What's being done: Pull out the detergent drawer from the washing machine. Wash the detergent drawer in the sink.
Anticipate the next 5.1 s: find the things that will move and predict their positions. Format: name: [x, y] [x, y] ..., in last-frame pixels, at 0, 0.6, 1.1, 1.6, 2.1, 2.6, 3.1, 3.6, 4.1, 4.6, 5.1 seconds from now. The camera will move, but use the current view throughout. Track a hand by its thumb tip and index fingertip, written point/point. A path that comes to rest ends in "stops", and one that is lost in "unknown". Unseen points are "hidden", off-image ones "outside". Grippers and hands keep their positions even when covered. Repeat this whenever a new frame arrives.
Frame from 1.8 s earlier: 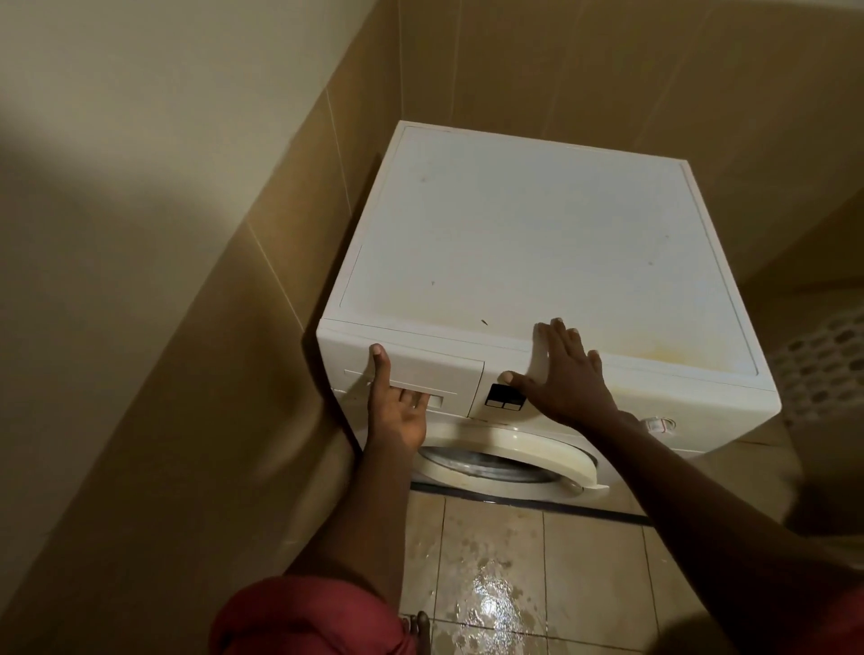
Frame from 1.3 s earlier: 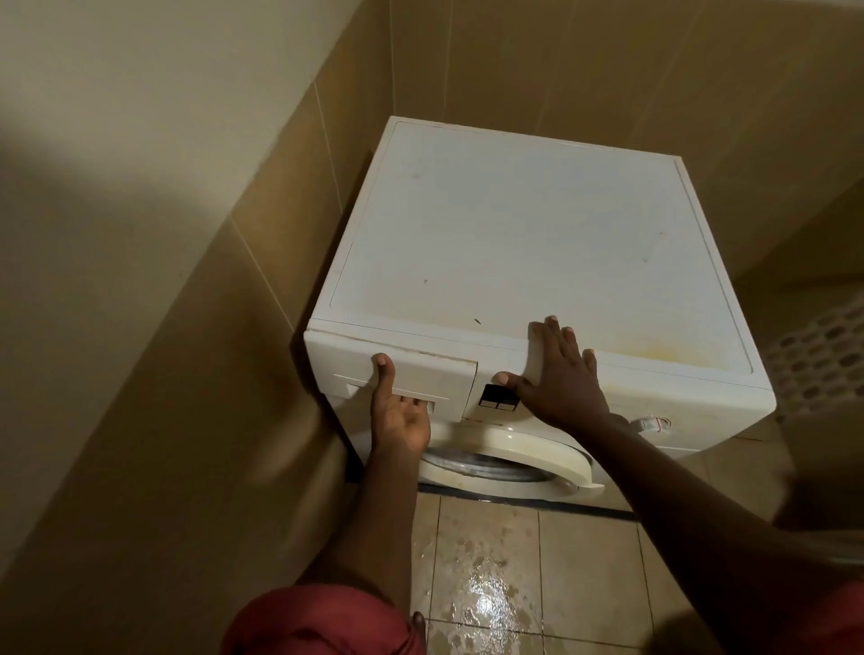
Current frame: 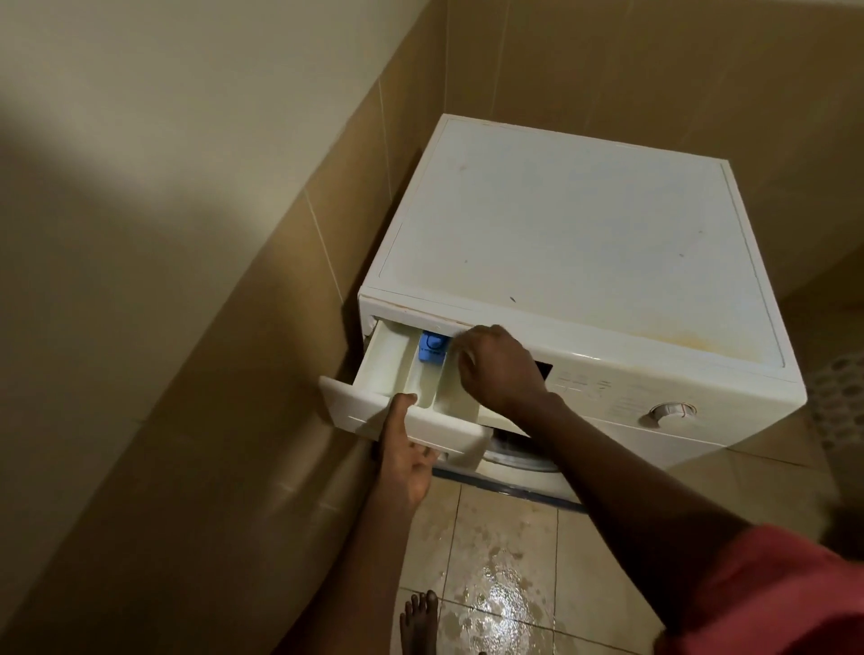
white detergent drawer with blue insert: [416, 385] [409, 390] [411, 388] [412, 395] [402, 420] [463, 479] outside hidden hidden hidden hidden
left hand: [419, 402]/[406, 410] [414, 409]/[396, 416] [415, 409]/[398, 415] [417, 418]/[402, 421] [406, 467]/[394, 465] [439, 534]/[432, 510] outside unknown
right hand: [465, 351]/[455, 351] [450, 392]/[432, 349] [447, 387]/[433, 343] [444, 378]/[439, 354] [434, 420]/[423, 377] [553, 478]/[519, 447] outside unknown

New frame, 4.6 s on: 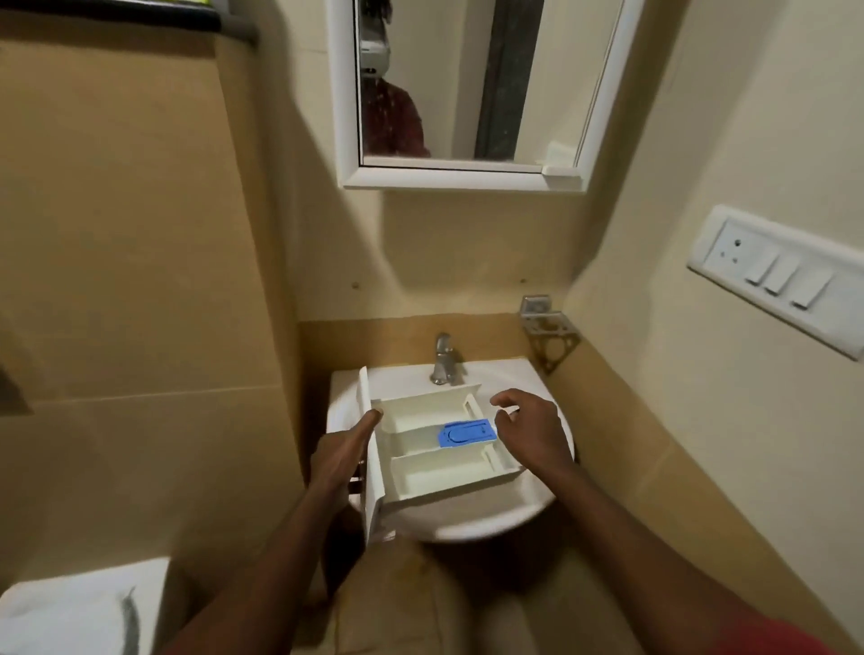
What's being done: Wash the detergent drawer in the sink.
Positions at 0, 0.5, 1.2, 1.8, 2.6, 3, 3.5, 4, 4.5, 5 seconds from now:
white detergent drawer with blue insert: [429, 446] [450, 421] [461, 418] [466, 422] [456, 425] stops
left hand: [381, 410]/[373, 437] [418, 390]/[411, 417] [433, 394]/[425, 426] [440, 401]/[429, 424] [422, 404]/[411, 427] [421, 402]/[410, 428] [427, 404]/[416, 423] [428, 406]/[417, 421] [425, 406]/[411, 420] [434, 406]/[413, 417]
right hand: [504, 415]/[490, 404] [470, 348]/[476, 345] [450, 347]/[455, 351] [468, 408]/[463, 414] [446, 419]/[444, 428] [438, 417]/[443, 423] [462, 412]/[467, 418] [451, 417]/[459, 422] [434, 414]/[430, 422] [447, 413]/[451, 408]

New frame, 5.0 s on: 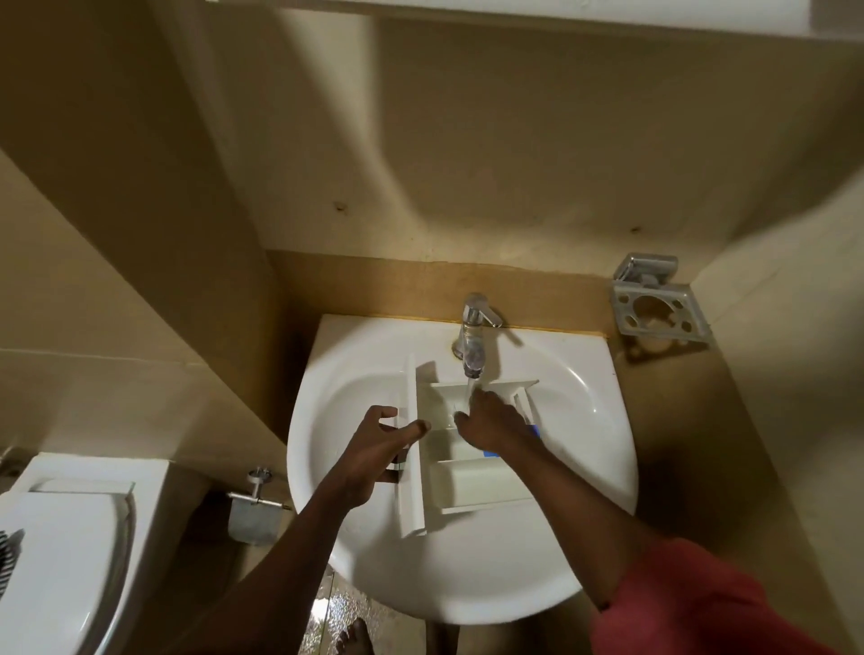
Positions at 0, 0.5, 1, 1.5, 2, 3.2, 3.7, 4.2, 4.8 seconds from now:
white detergent drawer with blue insert: [466, 447] [467, 446] [469, 452] [475, 449] [475, 446] [443, 440] [418, 464] [373, 444] [391, 447]
left hand: [430, 424]/[406, 415] [426, 427]/[405, 414] [428, 420]/[410, 424] [423, 416]/[429, 435] [428, 417]/[430, 429] [386, 397]/[375, 404] [372, 372]/[353, 413] [274, 346]/[299, 396] [365, 400]/[378, 401]
right hand: [459, 412]/[471, 397] [442, 419]/[435, 411] [431, 407]/[436, 424] [431, 421]/[428, 408] [436, 427]/[430, 425] [495, 390]/[500, 382] [481, 423]/[483, 432] [428, 372]/[428, 378] [386, 345]/[389, 356]

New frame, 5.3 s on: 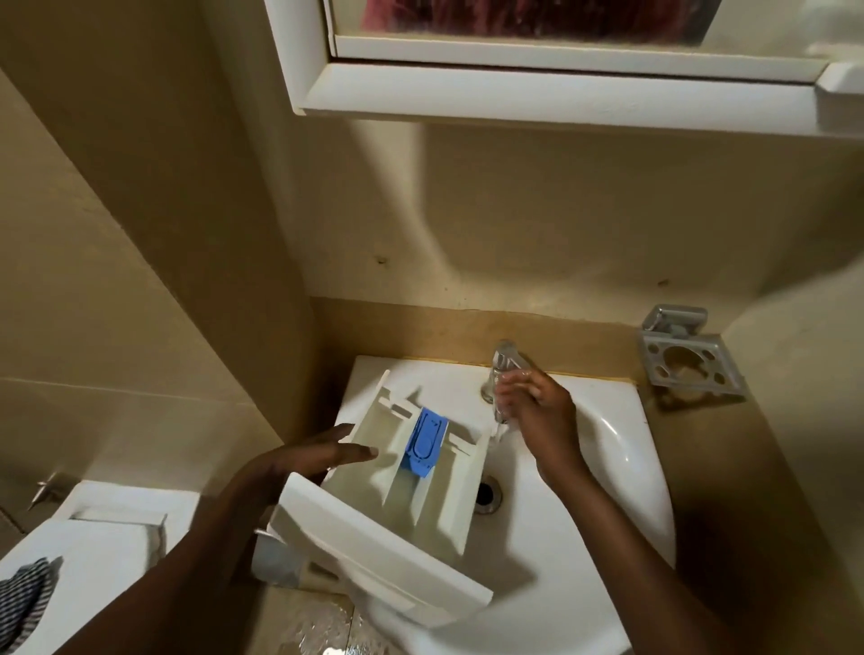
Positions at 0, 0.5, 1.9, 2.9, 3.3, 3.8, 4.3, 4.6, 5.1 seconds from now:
white detergent drawer with blue insert: [408, 489] [453, 476] [451, 463] [462, 468] [463, 464] [466, 466] [469, 470] [465, 466] [459, 482]
left hand: [380, 450]/[372, 435] [421, 468]/[404, 432] [418, 454]/[395, 407] [424, 459]/[405, 414] [423, 455]/[407, 406] [431, 457]/[412, 415] [431, 459]/[412, 417] [427, 459]/[413, 417] [423, 470]/[412, 430]
right hand: [509, 389]/[502, 383] [493, 435]/[505, 423] [498, 420]/[509, 415] [520, 432]/[526, 416] [504, 519]/[490, 513] [510, 484]/[498, 493] [505, 498]/[488, 497] [519, 464]/[495, 450] [509, 428]/[512, 434]

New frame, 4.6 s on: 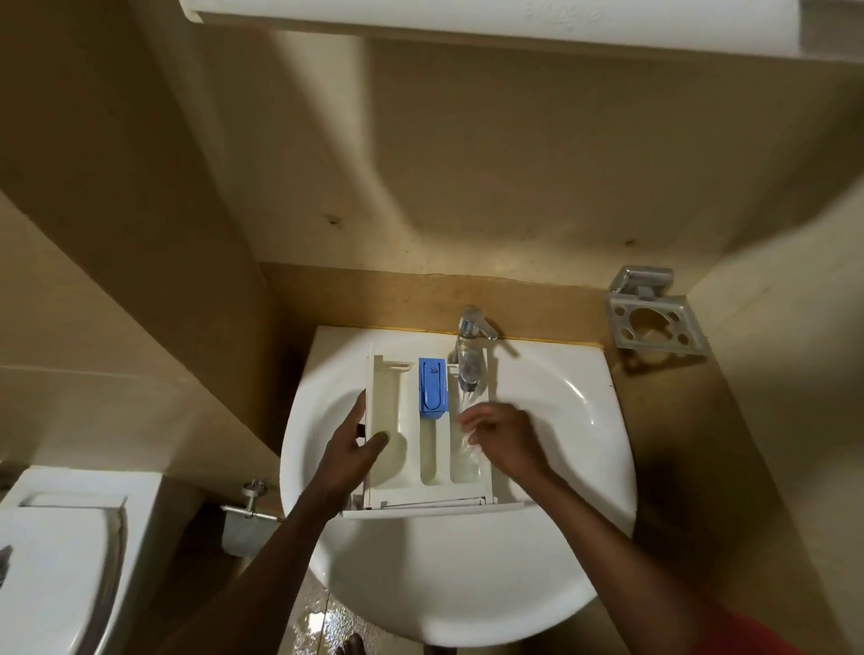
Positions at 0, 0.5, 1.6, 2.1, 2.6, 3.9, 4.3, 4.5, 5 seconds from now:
white detergent drawer with blue insert: [429, 436] [424, 453] [413, 443] [452, 472] [456, 464] [433, 442] stops
left hand: [389, 431]/[375, 389] [385, 442]/[374, 402] [366, 438]/[354, 398] [410, 447]/[415, 436] [412, 447]/[416, 435] [384, 429]/[377, 403] [391, 427]/[377, 394] stops
right hand: [484, 433]/[461, 420] [475, 396]/[479, 402] [454, 429]/[463, 406] [508, 427]/[513, 397] [516, 418]/[522, 385] [475, 418]/[462, 398] [473, 428]/[444, 421] [472, 426]/[444, 425] [452, 407]/[439, 400]

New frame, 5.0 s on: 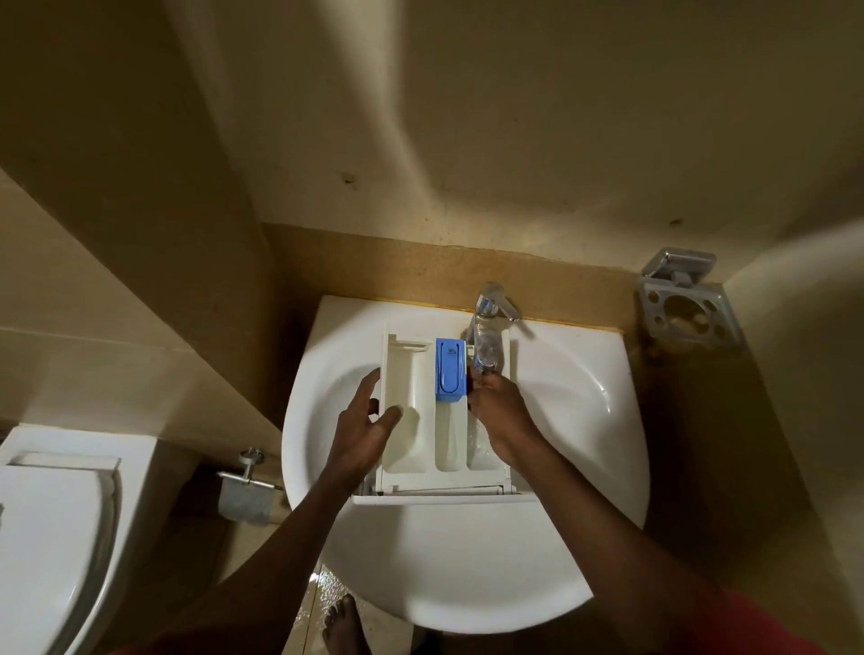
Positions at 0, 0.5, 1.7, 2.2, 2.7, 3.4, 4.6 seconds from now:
left hand: [399, 402]/[381, 368] [402, 403]/[385, 367] [407, 410]/[388, 370] [401, 412]/[388, 370] [407, 407]/[389, 369] [406, 416]/[384, 374] [416, 428]/[404, 402]
right hand: [466, 389]/[451, 380] [481, 460]/[479, 463] [472, 444]/[454, 430] [472, 496]/[452, 481] [452, 487]/[418, 475] [503, 449]/[482, 446] [509, 428]/[485, 420]

